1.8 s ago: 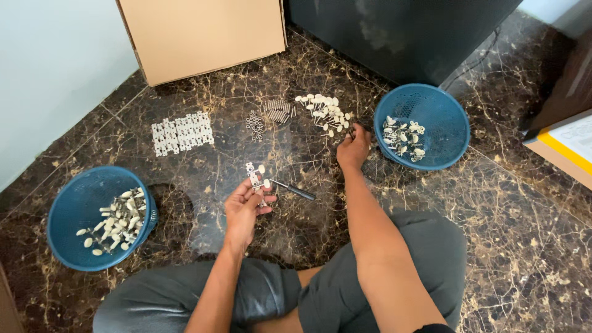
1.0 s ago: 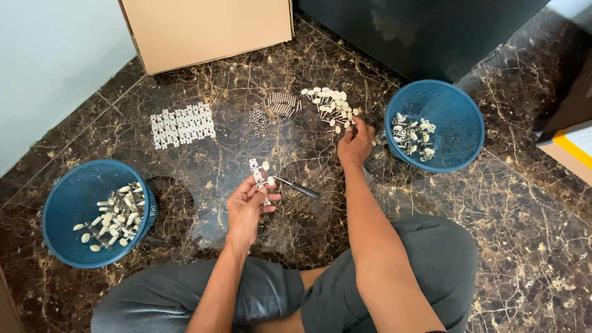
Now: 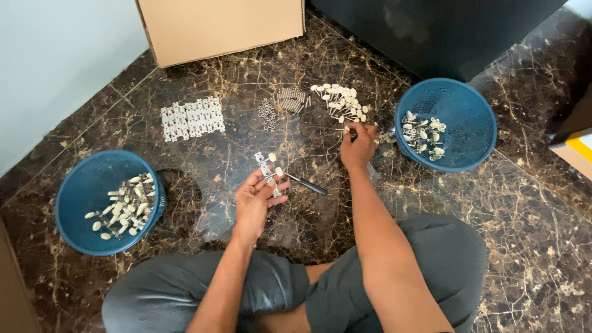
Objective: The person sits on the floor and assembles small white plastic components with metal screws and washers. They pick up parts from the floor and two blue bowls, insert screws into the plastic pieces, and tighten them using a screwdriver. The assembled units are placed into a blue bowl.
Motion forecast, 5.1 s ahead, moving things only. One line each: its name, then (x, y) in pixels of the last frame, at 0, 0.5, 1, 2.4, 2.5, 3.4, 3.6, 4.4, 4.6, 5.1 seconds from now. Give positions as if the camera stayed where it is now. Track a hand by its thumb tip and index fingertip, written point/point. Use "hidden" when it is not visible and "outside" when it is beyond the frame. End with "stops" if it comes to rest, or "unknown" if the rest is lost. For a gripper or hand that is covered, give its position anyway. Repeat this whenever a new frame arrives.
tuning peg with white oval knob: (341, 121) (343, 132) (336, 134) (285, 181) stops
right hand: (347, 131)/(348, 128) (347, 137)/(347, 133) (336, 135)/(337, 130) (288, 182)/(286, 176) stops

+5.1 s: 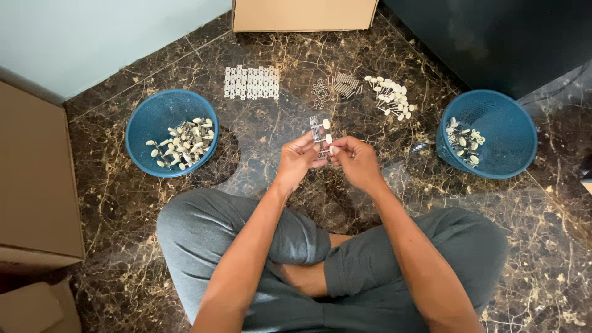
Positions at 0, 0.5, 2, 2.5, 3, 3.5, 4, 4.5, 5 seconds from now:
metal tuner plate with white knobs: (317, 136) (317, 137) (314, 146) (313, 147) (313, 142) (316, 147) (311, 150) (313, 158) (314, 151)
tuning peg with white oval knob: (329, 151) (330, 151) (326, 159) (325, 157) (324, 155) (327, 161) (323, 164) (322, 167) (322, 171)
left hand: (319, 147)/(319, 129) (319, 147)/(320, 130) (317, 156)/(316, 140) (317, 155)/(316, 141) (314, 153)/(312, 135) (319, 157)/(319, 141) (317, 158)/(314, 144) (316, 165)/(317, 153) (317, 162)/(317, 145)
right hand: (334, 148)/(331, 144) (333, 150)/(328, 144) (321, 167)/(315, 155) (319, 166)/(314, 159) (337, 151)/(333, 160) (327, 164)/(325, 163) (325, 163)/(314, 159) (325, 174)/(309, 169) (323, 170)/(312, 172)

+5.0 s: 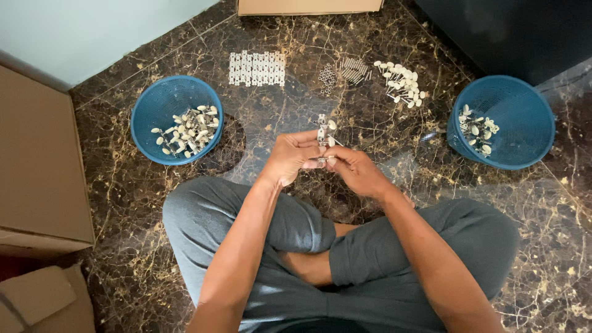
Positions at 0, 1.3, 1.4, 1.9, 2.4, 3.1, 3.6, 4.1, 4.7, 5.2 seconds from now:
metal tuner plate with white knobs: (322, 139) (324, 135) (324, 135) (319, 138) (321, 142) (323, 131) (328, 134) (331, 140) (331, 147) (335, 157)
tuning peg with white oval knob: (329, 160) (333, 155) (334, 155) hidden hidden (336, 151) (337, 150) (337, 157) hidden hidden
left hand: (325, 150)/(324, 133) (326, 140)/(326, 140) (325, 143)/(326, 141) (325, 149)/(324, 142) (322, 155)/(322, 148) (325, 146)/(326, 137) (329, 143)/(330, 136) (333, 150)/(336, 145) (335, 149)/(335, 156) (336, 159)/(337, 166)
right hand: (330, 159)/(319, 161) (335, 156)/(326, 151) (337, 156)/(326, 151) (324, 165)/(321, 154) (326, 166)/(325, 158) (336, 152)/(334, 143) (339, 152)/(337, 154) (337, 158)/(338, 160) (337, 163)/(336, 161) (335, 168)/(333, 172)

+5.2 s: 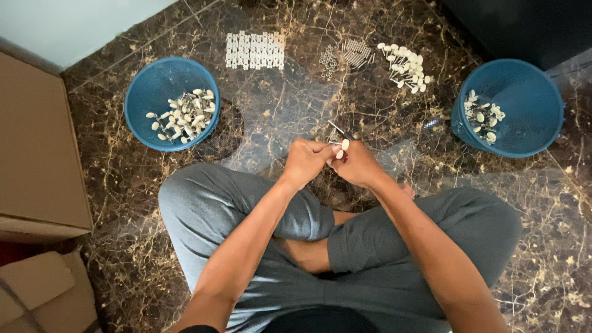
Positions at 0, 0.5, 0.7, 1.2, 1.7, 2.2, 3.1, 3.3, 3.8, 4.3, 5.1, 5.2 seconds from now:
metal tuner plate with white knobs: (335, 147) (325, 142) (322, 140) (318, 137) (330, 146) (329, 143) (319, 129) (320, 131) (325, 133) (322, 130) (322, 125) (323, 125)
tuning peg with white oval knob: hidden (328, 157) (328, 156) (326, 154) (328, 160) (330, 156) (334, 146) (332, 150) (335, 152) (333, 148) (337, 142) (337, 143)
left hand: (336, 149)/(336, 156) (329, 138)/(327, 146) (327, 134)/(325, 143) (324, 128)/(325, 140) (334, 146)/(332, 148) (333, 142)/(333, 145) (326, 140)/(327, 133) (327, 144)/(330, 136) (331, 149)/(334, 139) (328, 143)/(332, 133) stops
right hand: (335, 159)/(333, 162) (331, 157)/(330, 156) (331, 157)/(330, 151) (327, 153)/(322, 150) (335, 164)/(333, 166) (329, 161)/(329, 159) (333, 148)/(327, 139) (333, 148)/(327, 148) (340, 146)/(343, 162) (332, 145)/(332, 150) (338, 146)/(335, 135) (337, 146)/(335, 135)

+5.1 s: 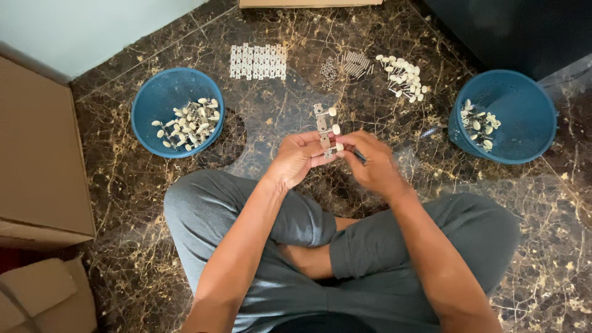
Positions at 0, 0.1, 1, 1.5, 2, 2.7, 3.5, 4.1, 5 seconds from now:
metal tuner plate with white knobs: (323, 130) (323, 130) (325, 128) (323, 130) (302, 111) (309, 113) (307, 114) (307, 114) (323, 123)
tuning peg with white oval knob: (338, 147) (337, 147) (338, 147) (334, 149) (315, 125) (321, 127) (320, 127) (320, 126) (338, 137)
left hand: (329, 144)/(333, 135) (329, 144)/(333, 135) (329, 140)/(334, 134) (325, 138)/(330, 135) (305, 120)/(306, 117) (313, 120)/(315, 120) (312, 120)/(313, 122) (313, 118)/(312, 115) (325, 132)/(333, 127)
right hand: (338, 151)/(335, 139) (337, 150)/(336, 140) (342, 139)/(342, 158) (331, 146)/(332, 145) (361, 118)/(360, 118) (367, 86)/(370, 71) (362, 81)/(372, 77) (360, 104)/(368, 90) (340, 131)/(341, 130)

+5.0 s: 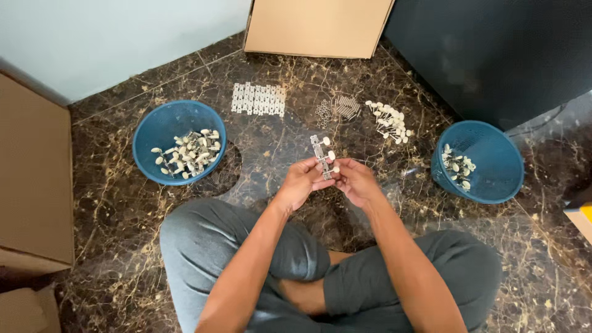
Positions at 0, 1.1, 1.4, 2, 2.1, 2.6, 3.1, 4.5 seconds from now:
metal tuner plate with white knobs: (321, 156) (314, 156) (308, 155) (304, 151) (304, 151) (300, 149) (313, 151) (312, 158)
tuning peg with white oval knob: (334, 170) (327, 167) (322, 165) (317, 160) (318, 160) (314, 157) (327, 160) (318, 170)
left hand: (323, 165)/(331, 161) (317, 162)/(321, 160) (309, 163)/(313, 159) (305, 160)/(312, 155) (305, 162)/(311, 158) (302, 156)/(307, 151) (312, 155)/(317, 151) (312, 157)/(317, 164)
right hand: (335, 164)/(336, 164) (326, 159)/(321, 164) (325, 158)/(320, 164) (326, 126)/(329, 126) (326, 125)/(329, 126) (327, 128)/(328, 130) (331, 154)/(331, 150) (320, 172)/(320, 167)

